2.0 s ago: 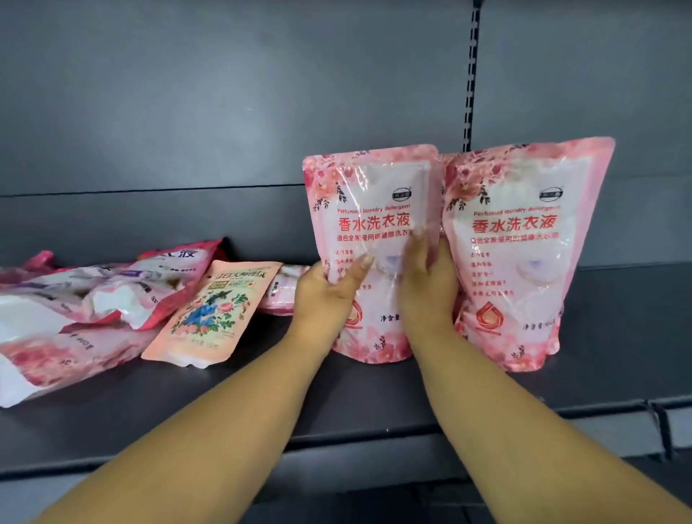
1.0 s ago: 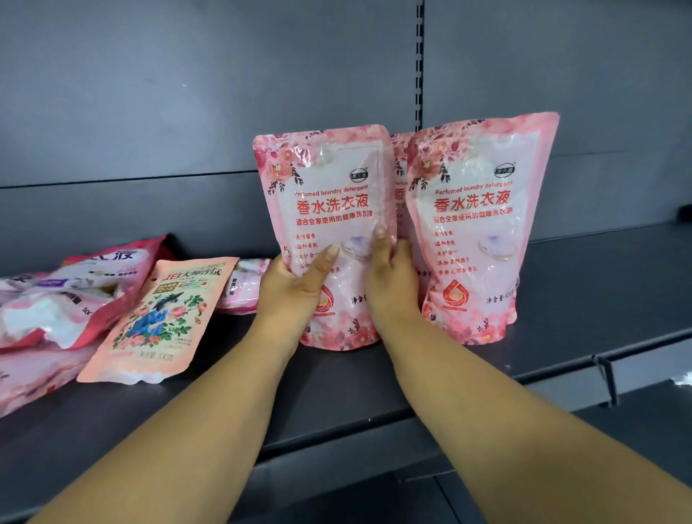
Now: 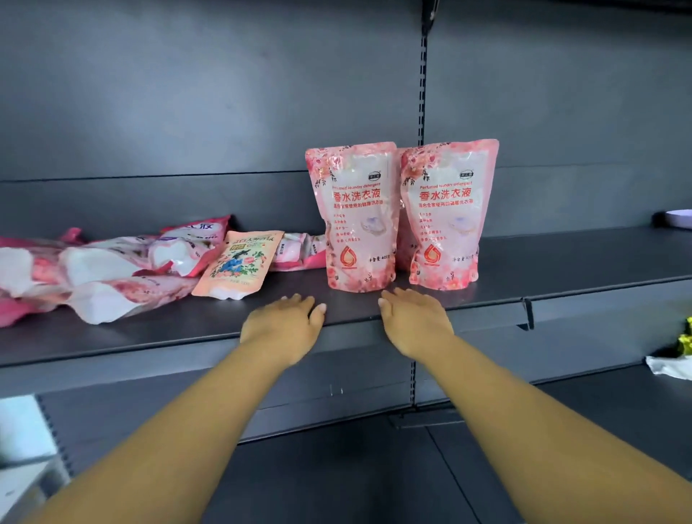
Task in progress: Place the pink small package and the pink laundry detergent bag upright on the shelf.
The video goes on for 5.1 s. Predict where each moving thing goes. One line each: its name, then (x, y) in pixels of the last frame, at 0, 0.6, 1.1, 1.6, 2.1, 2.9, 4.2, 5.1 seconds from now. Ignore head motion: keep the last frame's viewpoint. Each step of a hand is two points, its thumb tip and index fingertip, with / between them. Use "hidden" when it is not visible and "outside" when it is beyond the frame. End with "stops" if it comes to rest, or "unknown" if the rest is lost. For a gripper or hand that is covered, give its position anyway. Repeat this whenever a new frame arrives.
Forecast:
small peach illustrated pouch: (240, 264) (240, 264) (236, 246) (257, 180) (237, 191) (202, 184) (181, 182) (158, 181)
bright pink laundry detergent bag: (294, 251) (294, 251) (294, 251) (294, 251) (294, 251) (266, 286) (298, 347) (298, 347)
bright pink laundry detergent bag: hidden hidden hidden hidden hidden (293, 239) (288, 262) (261, 219)
left hand: (321, 299)/(311, 293) (235, 296)/(238, 296) (196, 238)/(205, 252) (256, 241)/(251, 233) (231, 198)/(241, 206) (202, 194)/(207, 196) (186, 191)/(189, 192) (156, 188)/(165, 194)
right hand: (383, 295)/(384, 289) (293, 291)/(305, 309) (249, 236)/(245, 229) (268, 178)/(269, 164) (261, 174)/(248, 185) (252, 256)/(269, 271) (255, 252)/(283, 250) (269, 193)/(269, 209)

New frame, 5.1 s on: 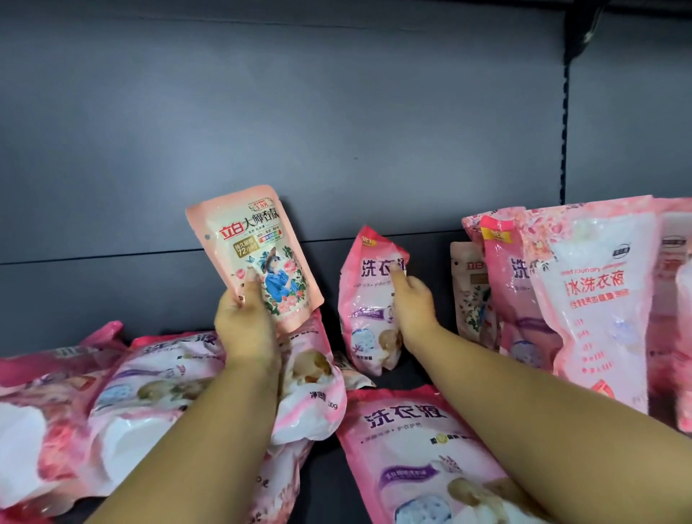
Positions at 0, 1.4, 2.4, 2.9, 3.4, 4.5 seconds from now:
small peach illustrated pouch: (257, 259) (286, 261) (286, 263) (290, 257) (402, 287) (395, 311)
bright pink laundry detergent bag: (372, 300) (393, 293) (392, 290) (391, 290) hidden (400, 260)
left hand: (249, 268)/(262, 276) (296, 264)/(299, 268) (295, 266)/(297, 270) (289, 259)/(293, 261) (359, 283)/(354, 305) (360, 304)/(362, 336)
right hand: (389, 265)/(391, 288) (389, 281)/(394, 278) (378, 290)/(404, 279) (393, 265)/(435, 253) (400, 280)/(398, 280) (394, 315)/(408, 308)

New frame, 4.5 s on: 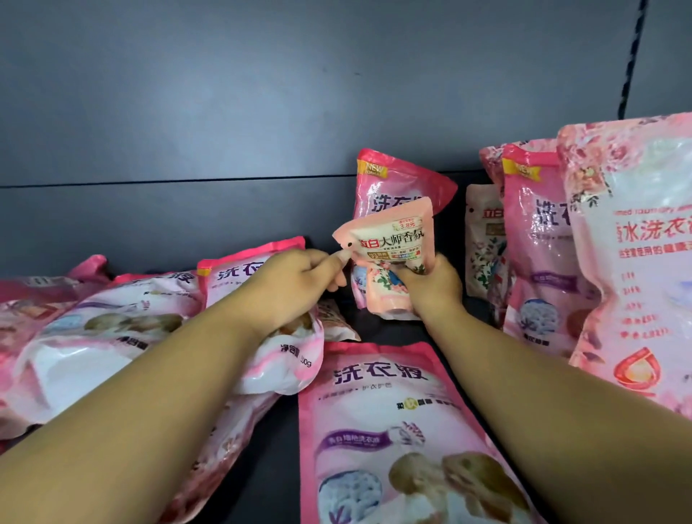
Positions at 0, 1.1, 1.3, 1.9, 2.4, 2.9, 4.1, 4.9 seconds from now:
small peach illustrated pouch: (391, 257) (394, 241) (387, 253) (381, 252) (405, 252) (393, 251) (387, 277) (387, 277)
bright pink laundry detergent bag: (405, 443) (405, 443) (405, 443) (405, 443) (405, 443) (405, 443) (426, 445) (411, 278)
left hand: (346, 245)/(347, 281) (338, 233)/(346, 276) (337, 229)/(346, 273) (333, 228)/(346, 271) (336, 226)/(347, 272) (320, 217)/(345, 272) (404, 451)/(419, 482) (402, 228)/(415, 237)
right hand: (393, 263)/(410, 257) (389, 219)/(427, 224) (382, 231)/(433, 226) (354, 247)/(415, 192) (362, 238)/(406, 190) (350, 234)/(379, 206) (444, 422)/(429, 388) (489, 225)/(477, 189)

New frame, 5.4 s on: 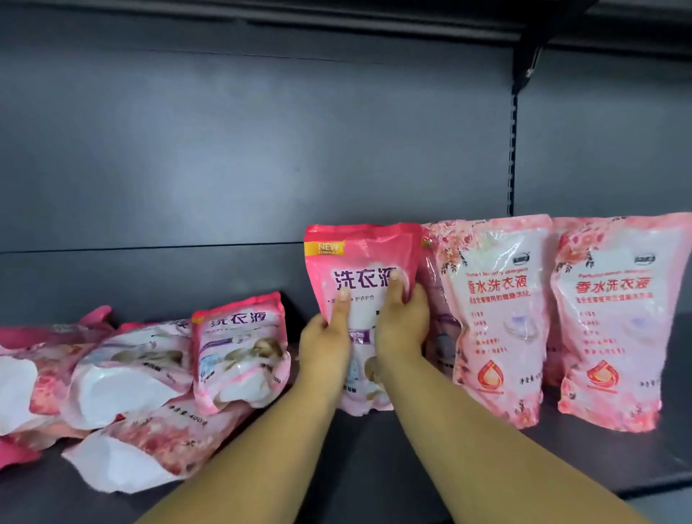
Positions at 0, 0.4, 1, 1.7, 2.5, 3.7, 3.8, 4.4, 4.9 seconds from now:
bright pink laundry detergent bag: (362, 316) (363, 293) stops
bright pink laundry detergent bag: (240, 352) (240, 352) (240, 352) (236, 350) outside (396, 335) (379, 337) (356, 310) (372, 313)
left hand: (343, 287)/(358, 311) (366, 288)/(356, 301) (352, 306)/(344, 312) (264, 457)/outside outside (364, 298)/(370, 322) (352, 307)/(358, 337) (332, 291)/(341, 322) (351, 289)/(362, 314)
right hand: (398, 271)/(391, 279) (394, 276)/(391, 282) (387, 302)/(395, 315) (269, 345)/(282, 356) outside (415, 285)/(416, 315) (399, 297)/(377, 322) (387, 279)/(408, 273) (414, 281)/(394, 302)

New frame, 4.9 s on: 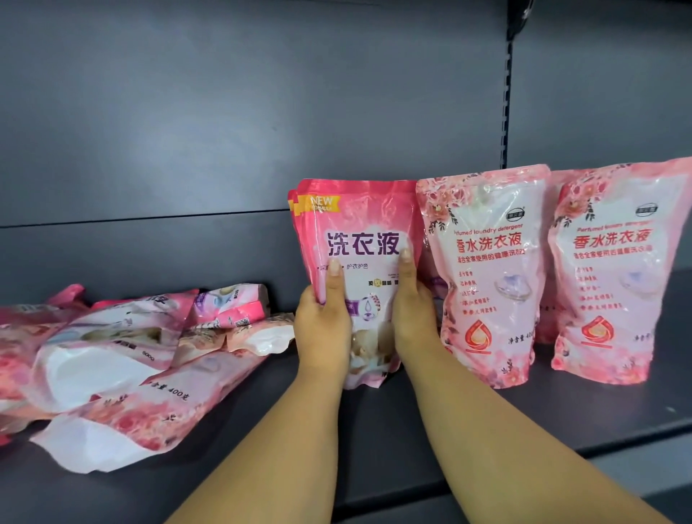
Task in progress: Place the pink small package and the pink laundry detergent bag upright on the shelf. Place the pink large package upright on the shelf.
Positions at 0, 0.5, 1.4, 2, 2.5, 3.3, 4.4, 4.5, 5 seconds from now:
large pale pink floral detergent pouch: (151, 408) (151, 408) (189, 480) (198, 475) outside (369, 283) (382, 294) (384, 292) (391, 286)
left hand: (337, 255)/(350, 282) (321, 307)/(323, 305) outside/(187, 482) (98, 510)/(125, 499) outside (313, 258)/(310, 273) (354, 300)/(350, 307) (358, 316)/(356, 323) (198, 476)/(196, 455)
right hand: (403, 245)/(383, 269) (380, 296)/(392, 310) (303, 379)/(326, 411) (220, 464)/(251, 452) outside (449, 218)/(403, 236) (421, 286)/(412, 281) (424, 301)/(411, 303) (303, 466)/(312, 425)

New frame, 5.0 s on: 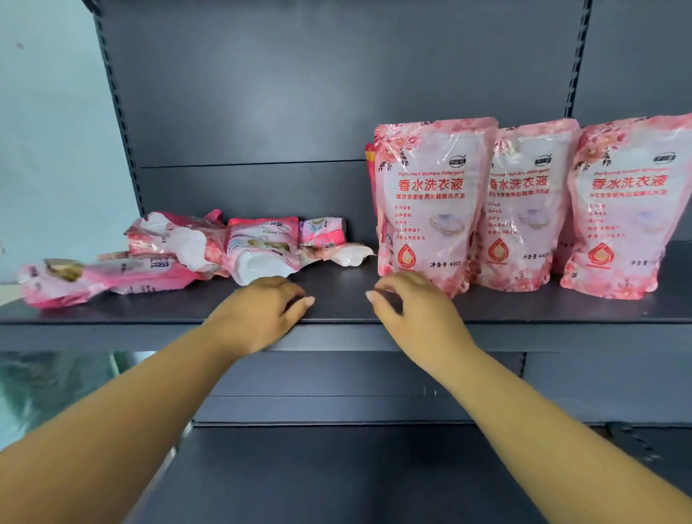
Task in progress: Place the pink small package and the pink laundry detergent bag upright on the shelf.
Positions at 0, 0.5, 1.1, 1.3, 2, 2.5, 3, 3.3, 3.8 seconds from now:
small peach illustrated pouch: (344, 254) (315, 247) (330, 255) (335, 254) (340, 286) (340, 288) (257, 217) (201, 216) (175, 241)
left hand: (309, 296)/(304, 295) (268, 250)/(267, 225) (275, 243)/(295, 244) (275, 245)/(294, 241) (281, 248)/(287, 245) (256, 249)/(262, 271) (223, 192)/(250, 195) (159, 183)/(186, 192) (163, 236)/(165, 223)
right hand: (367, 288)/(373, 279) (315, 233)/(335, 239) (338, 241)/(345, 245) (337, 248)/(342, 254) (325, 264)/(357, 278) (334, 269)/(356, 251) (266, 213)/(280, 195) (229, 214)/(225, 213) (192, 228)/(182, 226)

